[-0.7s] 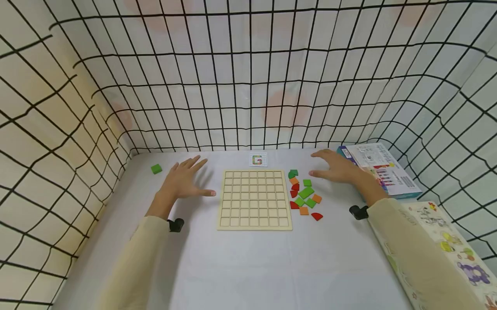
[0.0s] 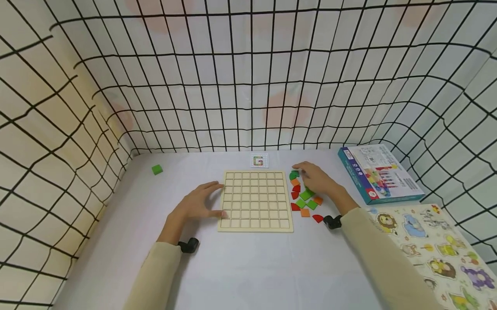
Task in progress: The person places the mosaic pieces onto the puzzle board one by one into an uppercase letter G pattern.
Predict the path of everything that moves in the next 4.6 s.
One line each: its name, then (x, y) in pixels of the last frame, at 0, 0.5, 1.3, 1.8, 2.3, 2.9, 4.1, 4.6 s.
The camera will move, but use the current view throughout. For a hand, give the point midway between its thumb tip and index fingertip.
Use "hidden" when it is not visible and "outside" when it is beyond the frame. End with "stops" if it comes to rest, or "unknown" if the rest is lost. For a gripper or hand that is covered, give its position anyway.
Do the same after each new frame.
dark green quarter-circle tile: (296, 173) (296, 174) (299, 175) (282, 176) (261, 177) (239, 180) stops
right hand: (301, 172) (299, 174) (303, 176) (286, 177) (264, 177) (243, 180) (246, 180) (275, 176)

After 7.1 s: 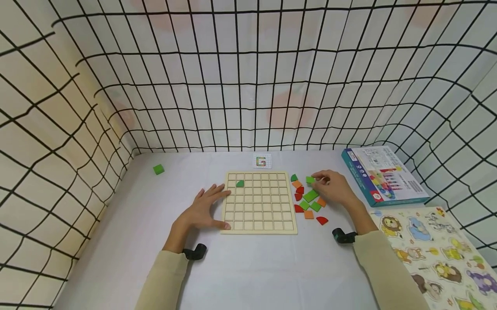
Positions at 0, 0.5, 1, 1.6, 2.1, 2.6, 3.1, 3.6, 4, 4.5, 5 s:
light green square tile: (311, 180) (296, 179) (279, 179) (259, 182) (251, 182) stops
right hand: (315, 180) (300, 179) (283, 180) (263, 182) (255, 181) (253, 182) (253, 182) (265, 180) (281, 180) (300, 179) (307, 179)

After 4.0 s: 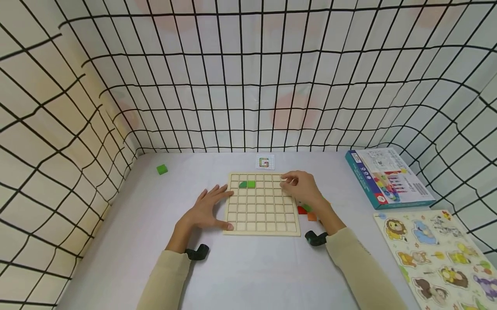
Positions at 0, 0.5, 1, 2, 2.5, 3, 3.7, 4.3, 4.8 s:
orange square tile: (300, 185) (300, 185) (303, 184) (312, 183) (312, 182) (299, 182) (279, 183) (264, 183) (260, 183)
right hand: (284, 181) (303, 180) (311, 181) (317, 185) (316, 182) (304, 183) (282, 183) (267, 183) (264, 183)

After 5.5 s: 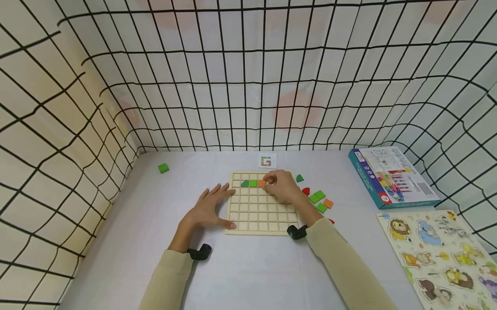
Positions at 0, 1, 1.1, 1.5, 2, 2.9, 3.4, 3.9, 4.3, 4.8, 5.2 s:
dark green quarter-circle tile: (300, 178) (299, 178) (299, 178) (299, 178) (301, 178) (301, 179) (294, 179) (280, 181) (273, 181) stops
right hand: (266, 183) (296, 177) (298, 177) (303, 176) (304, 180) (303, 179) (296, 180) (281, 181) (274, 182) stops

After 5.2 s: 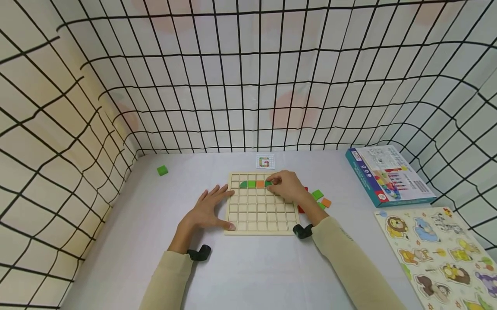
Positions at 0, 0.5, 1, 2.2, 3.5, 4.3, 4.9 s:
light green square tile: (318, 194) (318, 194) hidden (318, 194) (291, 185) (254, 189) (246, 189)
right hand: (270, 184) (280, 184) (306, 188) (321, 193) (295, 186) (257, 190) (248, 192)

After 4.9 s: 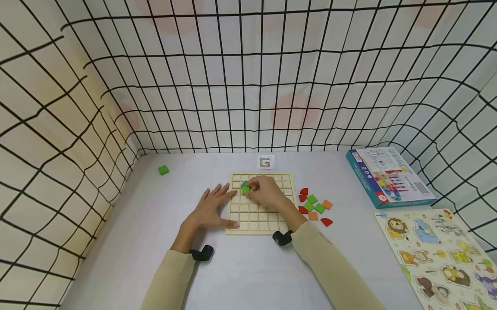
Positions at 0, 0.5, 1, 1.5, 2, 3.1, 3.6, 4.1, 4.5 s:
orange square tile: (327, 204) (327, 204) (327, 204) (327, 204) hidden (328, 204) (327, 199) (312, 193) (296, 191)
right hand: (249, 192) (247, 192) (255, 190) (283, 190) (313, 194) (333, 204) (333, 200) (318, 194) (301, 192)

